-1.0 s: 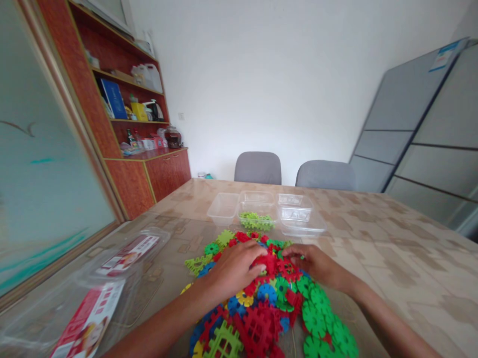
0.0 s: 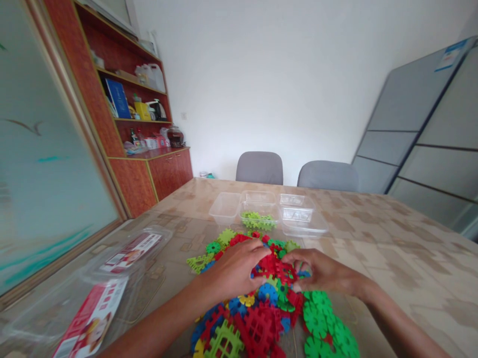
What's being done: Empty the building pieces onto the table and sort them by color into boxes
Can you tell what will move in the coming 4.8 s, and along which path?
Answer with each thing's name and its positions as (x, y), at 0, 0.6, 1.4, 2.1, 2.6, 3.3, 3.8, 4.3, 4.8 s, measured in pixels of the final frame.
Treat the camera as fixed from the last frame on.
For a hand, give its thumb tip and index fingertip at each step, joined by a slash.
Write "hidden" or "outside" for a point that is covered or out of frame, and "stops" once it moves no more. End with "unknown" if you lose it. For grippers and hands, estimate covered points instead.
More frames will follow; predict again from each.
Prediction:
left hand: (264, 280)/(272, 255) (259, 278)/(270, 253) (266, 282)/(273, 252) (272, 300)/(281, 261) (263, 306)/(278, 262) (270, 306)/(272, 274) (278, 317)/(276, 268) (267, 289)/(276, 252) (259, 288)/(267, 247)
right hand: (294, 291)/(282, 266) (293, 298)/(276, 265) (283, 282)/(272, 255) (278, 263)/(280, 264) (286, 254)/(285, 255) (280, 281)/(279, 265) (282, 283)/(284, 271) (290, 284)/(284, 264) (284, 282)/(278, 259)

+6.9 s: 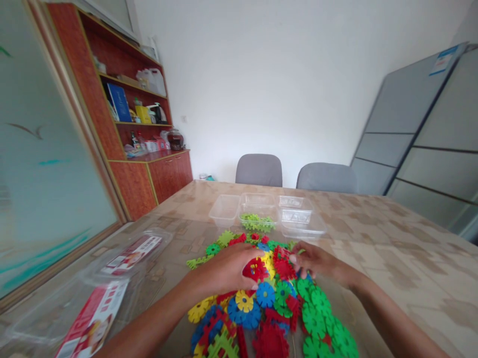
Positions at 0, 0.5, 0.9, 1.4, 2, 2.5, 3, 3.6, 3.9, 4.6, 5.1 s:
bunch of red building pieces: (255, 270) (241, 274) (239, 251) (239, 241) (240, 229) (244, 231) (251, 191) (254, 205) stops
bunch of red building pieces: hidden hidden hidden (276, 266) (276, 266) (281, 264) (279, 266) (280, 227) (268, 193) (259, 206) (259, 206)
left hand: (256, 289)/(268, 256) (241, 291)/(250, 271) (245, 265)/(250, 249) (244, 250)/(250, 236) (244, 236)/(249, 221) (245, 237)/(251, 219) (255, 196)/(256, 189) (238, 201)/(240, 197) (235, 205)/(238, 202) (242, 198)/(247, 195) (244, 231)/(253, 229)
right hand: (291, 256)/(294, 259) (286, 241)/(270, 252) (287, 240)/(279, 248) (273, 256)/(269, 247) (260, 240)/(257, 240) (280, 274)/(273, 255) (277, 277)/(276, 264) (277, 218)/(278, 221) (266, 189)/(266, 190) outside/(227, 335) (260, 306)/(246, 285)

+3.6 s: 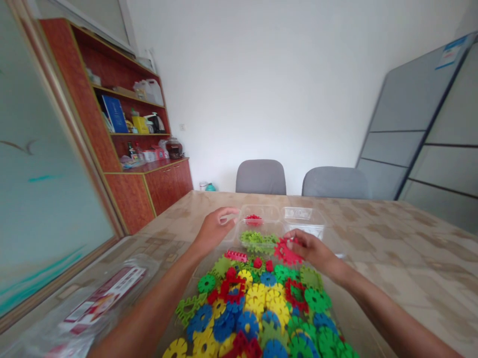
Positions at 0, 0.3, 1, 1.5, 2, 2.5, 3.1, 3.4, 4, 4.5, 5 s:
bunch of red building pieces: (288, 251) (272, 206) (262, 221) stops
bunch of green gear discs: hidden hidden hidden hidden hidden hidden (333, 338) outside outside outside outside
left hand: (237, 220)/(239, 214) (233, 227)/(237, 221) (240, 220)/(247, 214) (244, 266)/(256, 263) outside/(299, 339) outside outside outside outside outside outside
right hand: (285, 242)/(286, 243) (269, 201)/(270, 202) outside outside/(248, 351) outside/(338, 334) (330, 341)/(329, 350) outside outside outside outside outside

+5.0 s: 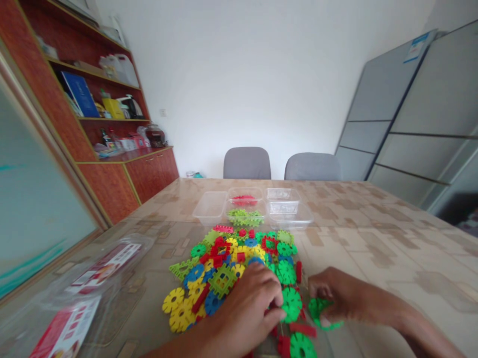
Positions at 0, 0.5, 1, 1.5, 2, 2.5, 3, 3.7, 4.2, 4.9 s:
bunch of green gear discs: (323, 312) (314, 298) (311, 294) (311, 295) (312, 291) (287, 293) (284, 281) (282, 220) stops
bunch of yellow gear discs: hidden hidden hidden hidden hidden hidden hidden (171, 305) (171, 305) (185, 309)
left hand: (285, 320)/(280, 312) (303, 354)/(293, 348) (298, 338)/(296, 331) (301, 353)/(298, 336) (300, 335)/(295, 331) (274, 302)/(274, 288) (273, 292)/(273, 271) (206, 223)/(211, 220) (211, 252)/(206, 253) (178, 330)/(195, 296)
right hand: (319, 327)/(320, 318) (306, 303)/(311, 298) (310, 300)/(307, 292) (312, 299)/(304, 293) (314, 293)/(308, 290) (294, 300)/(290, 289) (283, 285)/(289, 284) (292, 206)/(294, 207) (250, 334)/(230, 303) (255, 300)/(239, 279)

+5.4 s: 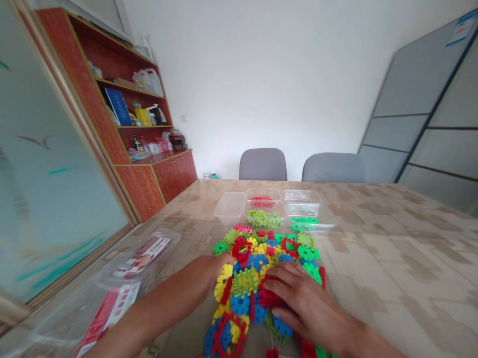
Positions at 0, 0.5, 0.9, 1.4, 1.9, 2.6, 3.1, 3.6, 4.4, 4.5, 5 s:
bunch of yellow gear discs: (226, 272) (253, 249) (251, 245) (253, 249) (253, 244) (261, 260) (245, 224) (241, 220) (234, 212) stops
left hand: (230, 265)/(238, 278) (247, 249)/(261, 245) (244, 247)/(257, 240) (247, 251)/(258, 247) (254, 247)/(259, 240) (256, 262)/(267, 255) (247, 230)/(247, 222) unknown
right hand: (273, 311)/(262, 294) (283, 273)/(284, 279) (291, 285)/(285, 277) (278, 270)/(268, 263) (278, 249)/(285, 256) (276, 269)/(278, 264) (272, 244)/(275, 248) (269, 253)/(273, 256) (307, 265)/(302, 266) (298, 263)/(293, 268) (289, 268)/(278, 268)

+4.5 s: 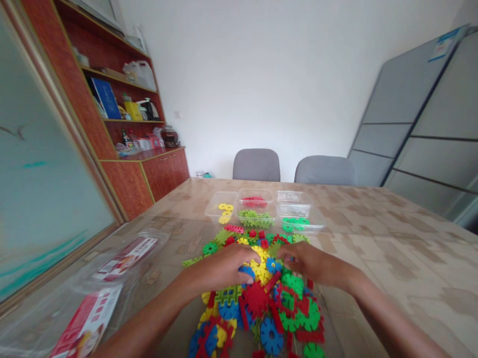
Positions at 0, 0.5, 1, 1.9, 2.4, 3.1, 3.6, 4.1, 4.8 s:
bunch of yellow gear discs: (259, 258) (259, 258) (259, 258) (258, 258) (261, 256) (247, 238) (219, 198) (229, 207) (229, 207)
lime square lattice piece: (229, 291) (229, 291) (229, 291) (229, 291) (229, 291) (229, 291) (229, 291) (229, 291) (247, 272)
left hand: (250, 281)/(262, 265) (236, 268)/(243, 256) (237, 269)/(242, 260) (251, 269)/(253, 256) (251, 258)/(251, 261) (246, 241)/(245, 241) (221, 197)/(218, 201) (231, 226)/(233, 224) (221, 290)/(235, 269)
right hand: (288, 264)/(282, 268) (278, 268)/(268, 269) (264, 274)/(255, 259) (268, 267)/(262, 257) (267, 260)/(273, 262) (270, 267)/(265, 265) (270, 272)/(265, 267) (274, 268)/(269, 267) (262, 288)/(257, 287)

